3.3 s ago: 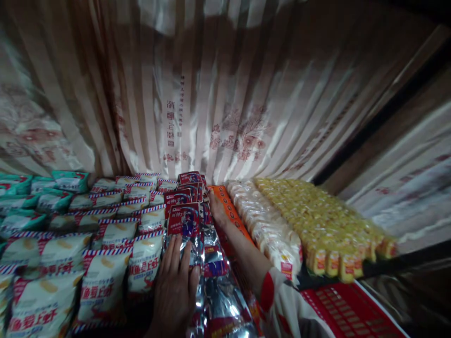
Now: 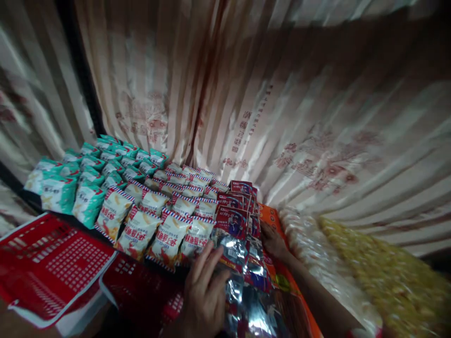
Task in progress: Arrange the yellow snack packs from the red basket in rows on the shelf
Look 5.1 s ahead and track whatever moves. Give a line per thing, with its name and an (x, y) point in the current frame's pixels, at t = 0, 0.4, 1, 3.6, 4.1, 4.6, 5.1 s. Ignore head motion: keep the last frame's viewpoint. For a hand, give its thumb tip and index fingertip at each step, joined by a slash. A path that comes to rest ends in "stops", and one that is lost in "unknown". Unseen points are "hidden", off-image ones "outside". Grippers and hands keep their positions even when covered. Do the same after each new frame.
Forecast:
red plastic basket with white handles: (48, 268) (48, 268) (48, 268) (49, 255) (45, 254) stops
left hand: (217, 285)/(231, 274) (205, 257)/(216, 249) (159, 270)/(171, 245) outside outside/(16, 220) (32, 202)/(37, 179) (59, 197)/(67, 179)
right hand: (260, 232)/(255, 224) (270, 226)/(264, 219) (180, 259)/(175, 242) (27, 290)/(34, 287) (16, 260)/(32, 244) (56, 212)/(64, 193) (75, 207)/(80, 189)

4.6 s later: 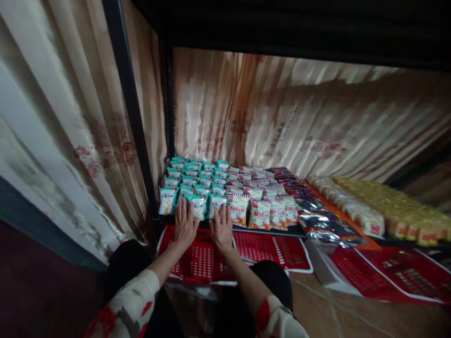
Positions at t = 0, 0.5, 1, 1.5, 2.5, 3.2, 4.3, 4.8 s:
left hand: (196, 219)/(192, 203) (199, 212)/(196, 199) (199, 212)/(196, 198) (199, 211)/(199, 201) (198, 211)/(199, 202) (197, 209)/(201, 204) (198, 219)/(202, 213) (241, 226)/(244, 212)
right hand: (212, 220)/(215, 206) (213, 215)/(212, 202) (214, 215)/(213, 202) (217, 215)/(212, 202) (217, 214)/(212, 201) (217, 212)/(211, 200) (221, 211)/(214, 204) (272, 219)/(279, 207)

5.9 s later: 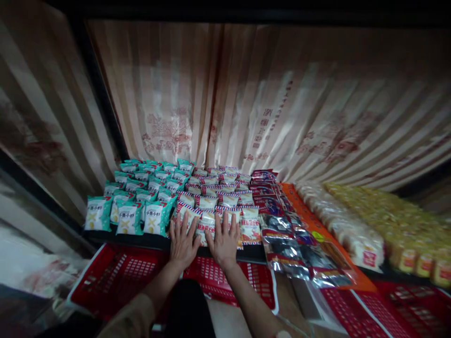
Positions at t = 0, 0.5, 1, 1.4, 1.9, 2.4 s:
right hand: (207, 231)/(216, 214) (208, 231)/(216, 214) (208, 231)/(216, 214) (211, 233)/(217, 216) (223, 226)/(238, 212) (225, 227)/(238, 213)

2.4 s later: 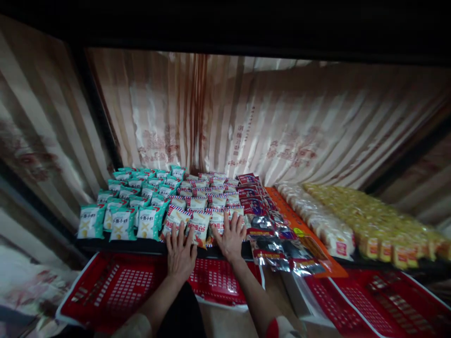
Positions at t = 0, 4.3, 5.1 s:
left hand: (193, 245)/(193, 227) outside outside

